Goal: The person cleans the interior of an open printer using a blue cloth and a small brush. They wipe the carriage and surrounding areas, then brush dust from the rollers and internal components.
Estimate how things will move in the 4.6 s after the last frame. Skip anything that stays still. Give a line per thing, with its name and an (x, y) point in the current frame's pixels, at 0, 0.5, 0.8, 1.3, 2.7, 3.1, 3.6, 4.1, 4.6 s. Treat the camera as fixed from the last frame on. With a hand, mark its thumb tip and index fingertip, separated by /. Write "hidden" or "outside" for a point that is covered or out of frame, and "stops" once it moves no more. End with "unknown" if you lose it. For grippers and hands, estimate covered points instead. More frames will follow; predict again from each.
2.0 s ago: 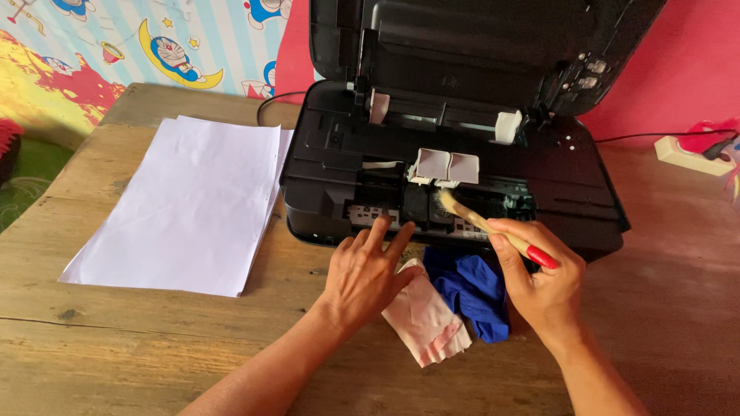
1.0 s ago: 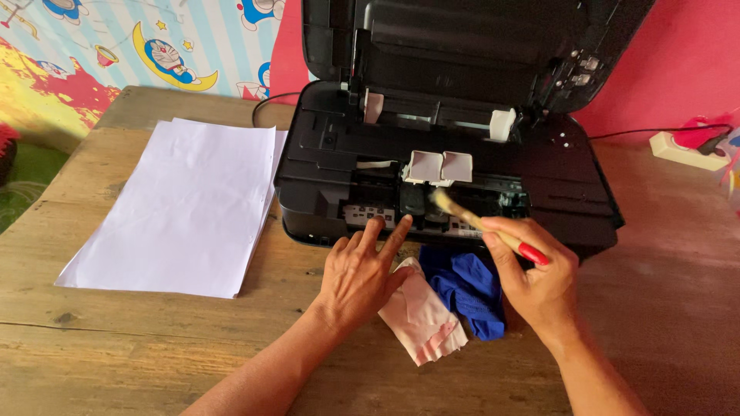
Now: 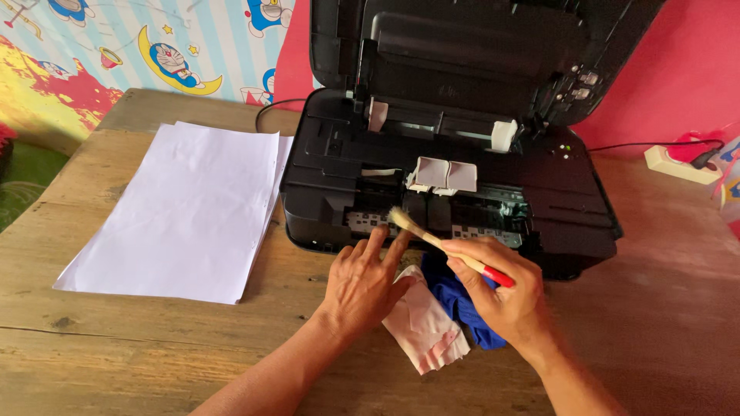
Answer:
small wooden brush with red tip: (451, 247) (469, 238) (487, 242) (470, 243) (483, 231) (492, 234) (488, 241) (478, 251) (485, 252)
left hand: (411, 283)/(407, 224) (407, 287)/(406, 225) (405, 287)/(407, 224) (406, 290)/(407, 224) (405, 293)/(408, 226) (403, 292)/(407, 227) (403, 297)/(407, 230) (400, 318)/(400, 249) (402, 327)/(399, 265)
right hand: (456, 260)/(455, 236) (458, 257)/(458, 235) (473, 254)/(479, 235) (463, 261)/(468, 240) (482, 237)/(478, 221) (493, 231)/(490, 221) (493, 240)/(488, 231) (477, 255)/(475, 244) (478, 257)/(476, 246)

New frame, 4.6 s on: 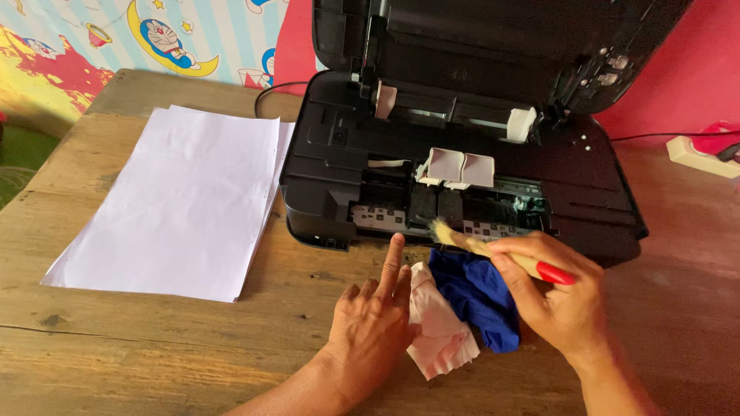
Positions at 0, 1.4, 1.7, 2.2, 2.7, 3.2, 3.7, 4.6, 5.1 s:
small wooden brush with red tip: (502, 254) (525, 251) (506, 254) (508, 250) (506, 251) (532, 246) (501, 258) (426, 218) (434, 246)
left hand: (407, 327)/(405, 262) (407, 332)/(415, 264) (410, 331)/(414, 265) (410, 330)/(417, 265) (407, 331)/(418, 263) (408, 332)/(417, 263) (413, 329)/(421, 268) (418, 322)/(413, 263) (417, 323)/(404, 269)
right hand: (493, 259)/(492, 247) (524, 248)/(524, 233) (507, 255)/(510, 244) (498, 247)/(504, 244) (509, 250)/(510, 247) (518, 241)/(521, 242) (502, 254)/(499, 251) (416, 214)/(418, 214) (434, 241)/(435, 240)

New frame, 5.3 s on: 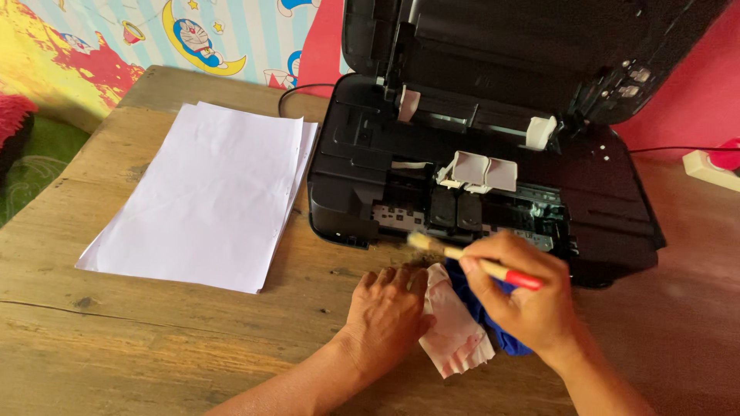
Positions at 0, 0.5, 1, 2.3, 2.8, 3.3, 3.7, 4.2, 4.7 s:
small wooden brush with red tip: (474, 260) (547, 263) (555, 244) (517, 248) (495, 245) (550, 248) (576, 240) (579, 237) (534, 249)
left hand: (430, 324)/(418, 271) (437, 313)/(439, 266) (435, 309)/(443, 258) (434, 317)/(444, 260) (432, 318)/(443, 261) (432, 317)/(443, 262) (430, 317)/(443, 261) (431, 316)/(442, 263) (436, 314)/(444, 262)
right hand: (464, 259)/(469, 255) (537, 250)/(541, 253) (548, 240)/(552, 242) (504, 246)/(511, 240) (493, 251)/(497, 240) (543, 237)/(545, 237) (566, 228)/(569, 234) (567, 224)/(571, 231) (523, 241)/(530, 246)

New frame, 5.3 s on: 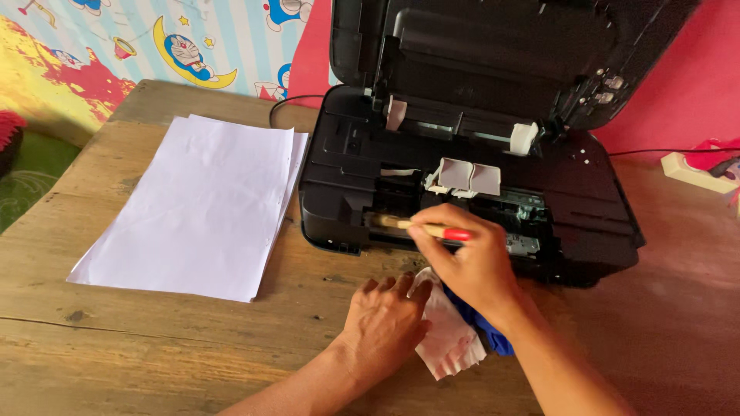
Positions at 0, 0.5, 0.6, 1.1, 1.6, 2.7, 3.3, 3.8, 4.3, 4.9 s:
small wooden brush with red tip: (424, 228) (436, 234) (465, 243) (512, 249) (487, 243) (526, 223) (524, 247) (518, 254) (519, 235) (522, 238)
left hand: (420, 328)/(421, 286) (423, 330)/(423, 279) (423, 329)/(421, 280) (422, 326)/(425, 285) (418, 326)/(422, 285) (427, 320)/(436, 268) (422, 314)/(433, 266) (423, 288)/(424, 250) (446, 199)/(448, 161) (459, 195)/(456, 156)
right hand: (414, 231)/(415, 223) (434, 234)/(435, 233) (457, 239)/(459, 239) (507, 245)/(511, 240) (481, 250)/(489, 238) (526, 227)/(534, 222) (519, 239)/(522, 242) (510, 239)/(516, 241) (517, 233)/(519, 235) (518, 227)/(518, 233)

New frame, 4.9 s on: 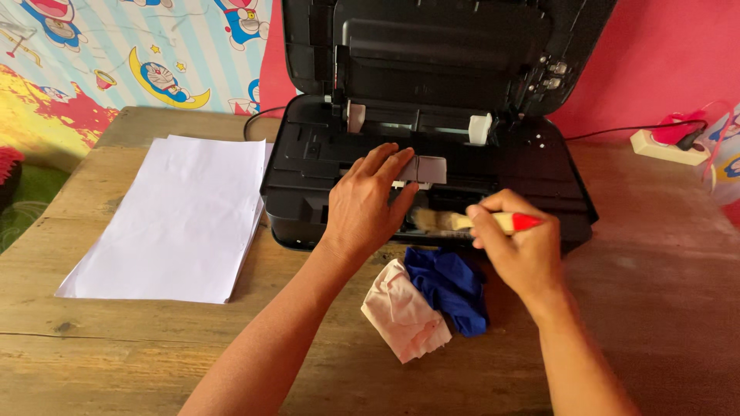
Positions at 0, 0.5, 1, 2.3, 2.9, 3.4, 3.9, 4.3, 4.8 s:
small wooden brush with red tip: (476, 221) (469, 224) (494, 216) (466, 216) (470, 217) (469, 217) (467, 217) (467, 218) (469, 224)
light gray cartridge latch cover: (405, 169) (404, 170) (404, 189) (393, 196) stops
left hand: (414, 185)/(406, 150) (412, 189)/(406, 155) (407, 207)/(405, 169) (390, 244)/(400, 215) (392, 245)/(399, 219) (391, 243)/(400, 221) (391, 243)/(400, 225) (391, 243)/(397, 228) (419, 213)/(413, 168)
right hand: (472, 210)/(473, 216) (459, 220)/(460, 222) (491, 204)/(496, 211) (458, 215)/(463, 205) (462, 214)/(467, 207) (460, 215)/(465, 207) (461, 215)/(466, 207) (458, 214)/(464, 208) (463, 221)/(467, 217)

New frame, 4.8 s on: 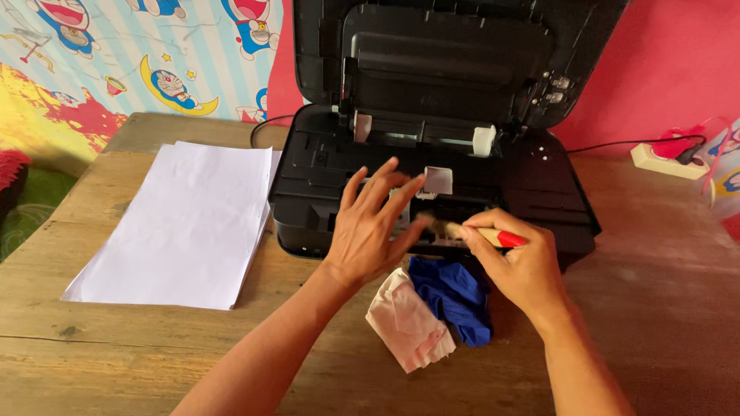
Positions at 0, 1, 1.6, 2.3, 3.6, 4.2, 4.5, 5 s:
small wooden brush with red tip: (474, 232) (499, 222) (497, 222) (498, 247) (416, 251) (423, 248) (489, 218) (455, 208)
light gray cartridge latch cover: (438, 180) (427, 206) stops
left hand: (424, 221)/(419, 176) (408, 246)/(430, 224) (416, 237)/(426, 232) (388, 282)/(396, 235) (385, 313)/(387, 279) (385, 316)/(391, 287) (391, 311)/(400, 275) (393, 307)/(407, 247)
right hand: (468, 229)/(472, 225) (495, 209)/(501, 216) (492, 209)/(499, 218) (491, 255)/(491, 241) (412, 257)/(412, 244) (420, 247)/(419, 240) (480, 216)/(476, 210) (446, 217)/(447, 197)

